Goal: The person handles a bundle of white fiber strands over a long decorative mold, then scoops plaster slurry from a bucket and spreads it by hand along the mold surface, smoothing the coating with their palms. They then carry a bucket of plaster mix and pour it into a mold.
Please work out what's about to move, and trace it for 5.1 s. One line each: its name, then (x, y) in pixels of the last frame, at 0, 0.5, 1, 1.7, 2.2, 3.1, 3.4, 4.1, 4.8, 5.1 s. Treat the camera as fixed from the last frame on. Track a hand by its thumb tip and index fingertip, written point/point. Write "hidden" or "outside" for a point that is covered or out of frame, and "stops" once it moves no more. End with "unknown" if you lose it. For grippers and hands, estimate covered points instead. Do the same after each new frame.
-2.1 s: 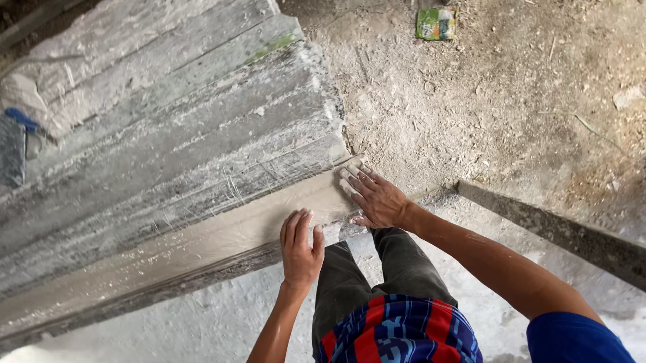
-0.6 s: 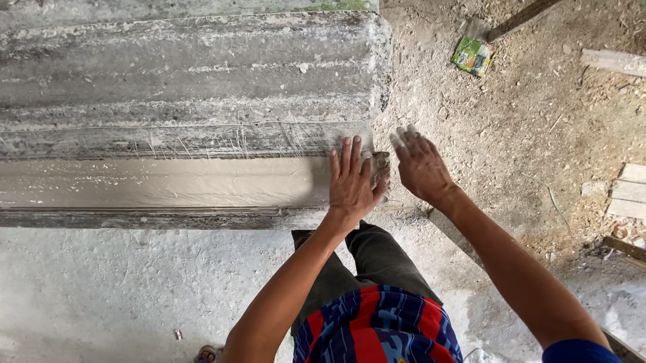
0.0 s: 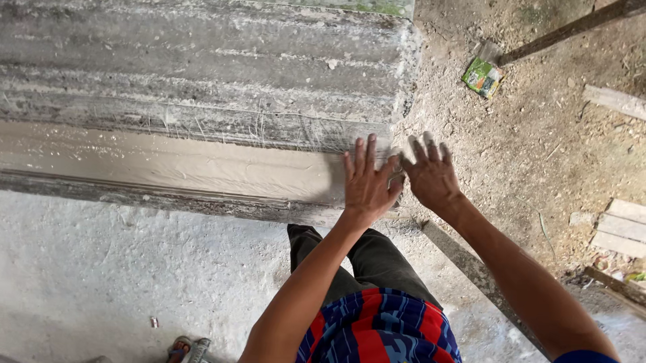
left hand: (400, 177)/(389, 149) (359, 170)/(333, 153) (401, 201)/(387, 176) (392, 176)/(369, 149) (286, 147)/(263, 145) (312, 202)/(304, 186) (308, 155)/(292, 131) (142, 141)/(125, 138) (198, 174)/(196, 158) (187, 124)/(179, 103)
right hand: (418, 171)/(402, 154) (408, 166)/(398, 150) (400, 157)/(371, 152) (270, 112)/(259, 105) (404, 142)/(380, 136) (162, 95)/(144, 97) (178, 81)/(170, 72) (341, 117)/(312, 126) (55, 85)/(44, 76) (147, 70)/(127, 57)

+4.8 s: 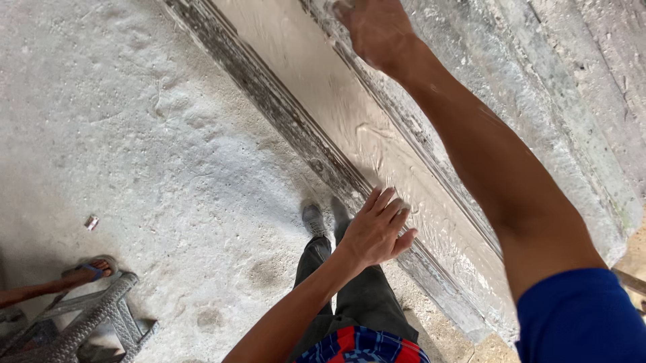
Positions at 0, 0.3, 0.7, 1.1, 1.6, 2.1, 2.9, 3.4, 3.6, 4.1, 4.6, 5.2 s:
left hand: (413, 231)/(406, 207) (432, 182)/(423, 149) (368, 132)/(351, 101) (303, 54)/(286, 21) (361, 138)/(359, 117) (302, 61)/(299, 34) (243, 38)/(245, 18) outside outside outside outside outside
right hand: (357, 45)/(349, 25) (441, 114)/(436, 89) (437, 204)/(429, 184) (427, 191)/(415, 171) outside (368, 62)/(352, 43) outside outside outside (299, 35)/(288, 13) outside outside

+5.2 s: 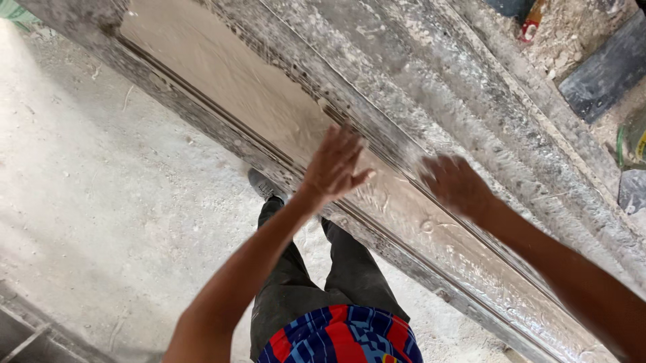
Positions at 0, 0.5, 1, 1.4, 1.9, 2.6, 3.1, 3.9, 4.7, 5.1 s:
plaster-soaked fiber wad: hidden hidden hidden hidden hidden hidden (203, 30) (241, 65) outside outside
left hand: (377, 170)/(366, 134) (290, 131)/(271, 97) (318, 110)/(303, 80) (211, 31)/(188, 5) (277, 99)/(271, 71) (128, 43)/(122, 17) (131, 67)/(131, 44) (112, 12)/outside unknown
right hand: (434, 185)/(422, 169) (388, 166)/(375, 146) (254, 16)/outside (334, 123)/(319, 105) (235, 38)/(209, 13) (265, 75)/(274, 66) (180, 15)/(189, 14) (238, 61)/(245, 59) outside outside

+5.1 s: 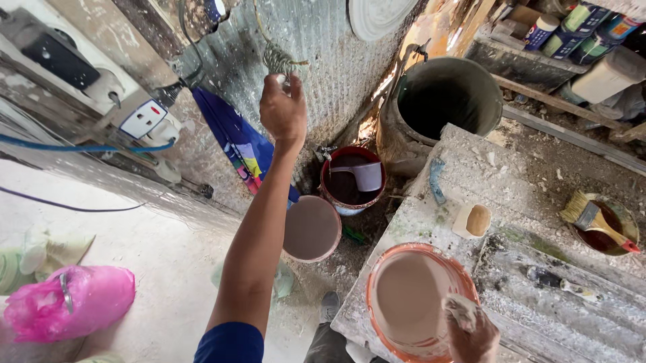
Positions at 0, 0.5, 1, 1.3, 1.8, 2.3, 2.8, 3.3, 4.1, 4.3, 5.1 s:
plaster-soaked fiber wad: (460, 311) (480, 324) (471, 349) outside hidden hidden hidden hidden hidden hidden hidden
small metal wire hook: hidden (286, 66) (380, 210) outside outside hidden hidden hidden hidden hidden hidden
left hand: (292, 75)/(284, 81) (293, 71)/(285, 72) (378, 208)/(375, 205) outside outside outside outside (448, 355)/(448, 351) (446, 328)/(444, 321) (443, 321)/(437, 315) (448, 337)/(448, 337)
right hand: (447, 307)/(457, 296) (467, 320)/(479, 311) (462, 348)/(467, 335) outside outside outside outside (445, 359)/(445, 323) (449, 322)/(450, 308) (449, 314)/(451, 299) (435, 332)/(435, 306)

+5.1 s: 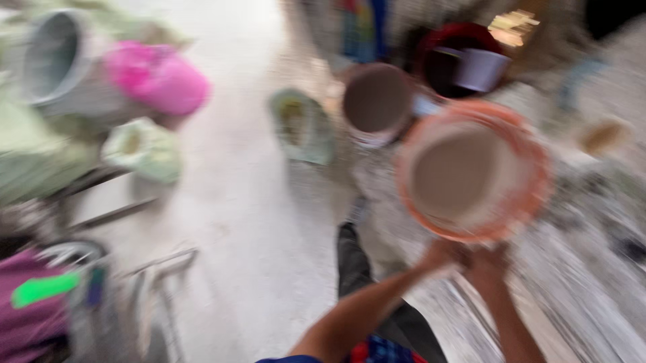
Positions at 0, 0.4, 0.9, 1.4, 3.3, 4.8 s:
left hand: (465, 259)/(466, 260) (449, 244)/(447, 235) (461, 259)/(461, 251) (477, 288)/(455, 258) (444, 281)/(451, 246) (402, 347)/(372, 315)
right hand: (451, 254)/(467, 233) (442, 250)/(469, 222) (488, 289)/(500, 293) (500, 317)/(521, 324) (544, 329)/(554, 331) (479, 312)/(502, 290)

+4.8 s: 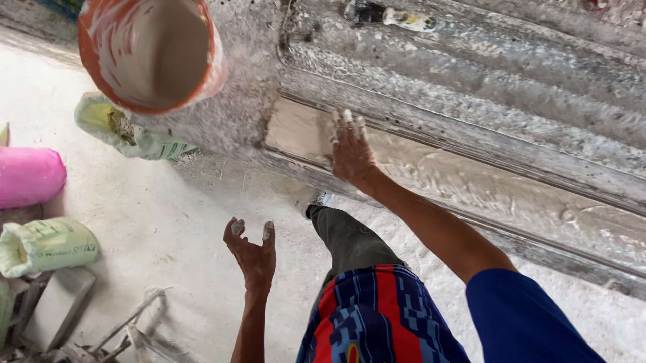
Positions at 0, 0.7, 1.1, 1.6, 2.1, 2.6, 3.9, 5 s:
left hand: (272, 226)/(233, 220) (421, 338)/(384, 340) outside outside outside outside outside outside
right hand: (322, 155)/(332, 124) (527, 225)/(541, 186) outside outside outside outside outside (607, 233)/(622, 195)

